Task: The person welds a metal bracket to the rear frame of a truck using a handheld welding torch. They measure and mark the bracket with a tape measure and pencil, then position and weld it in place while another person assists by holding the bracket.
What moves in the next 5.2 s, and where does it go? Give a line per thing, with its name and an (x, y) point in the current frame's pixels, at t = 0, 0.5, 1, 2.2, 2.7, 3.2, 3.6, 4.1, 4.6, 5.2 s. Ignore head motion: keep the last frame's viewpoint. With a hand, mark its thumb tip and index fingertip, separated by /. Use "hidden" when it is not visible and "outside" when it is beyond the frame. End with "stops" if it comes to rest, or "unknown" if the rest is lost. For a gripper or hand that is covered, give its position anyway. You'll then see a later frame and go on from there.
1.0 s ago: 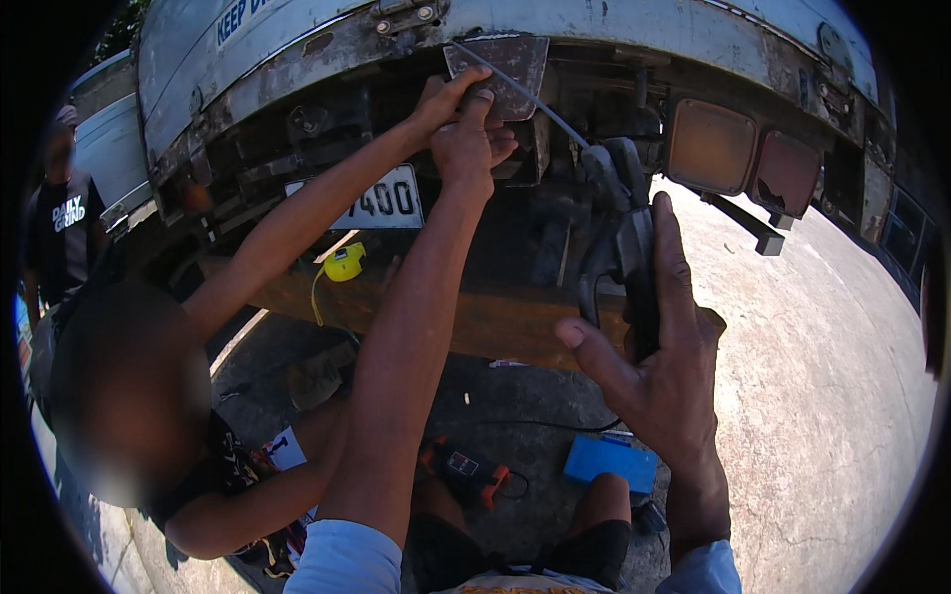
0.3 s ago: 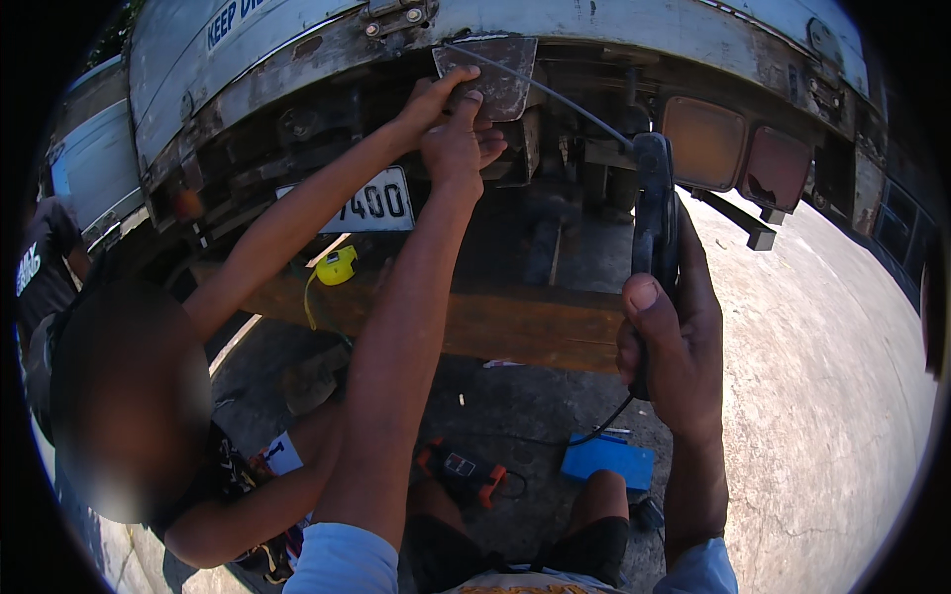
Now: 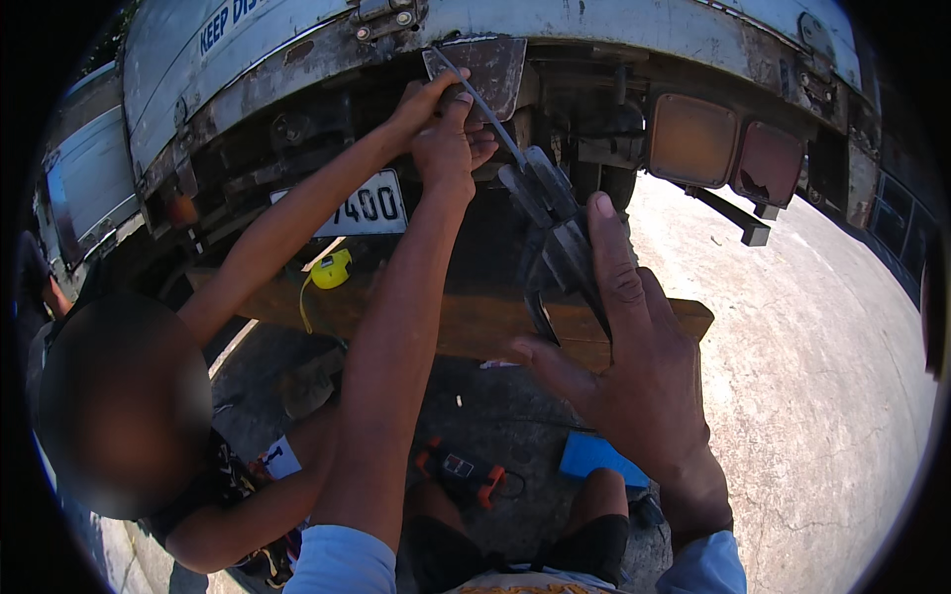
black welding electrode holder with rod: (565, 245) (692, 259) (617, 230) (632, 228) (632, 229) (630, 226) (629, 226) (696, 240) (746, 454) (679, 509)
right hand: (534, 351)/(605, 208) (602, 360)/(716, 221) (544, 330)/(652, 178) (554, 330)/(661, 178) (556, 328)/(662, 176) (549, 327)/(661, 175) (549, 323)/(659, 172) (585, 360)/(736, 207) (700, 491)/(744, 421) (638, 542)/(692, 481)

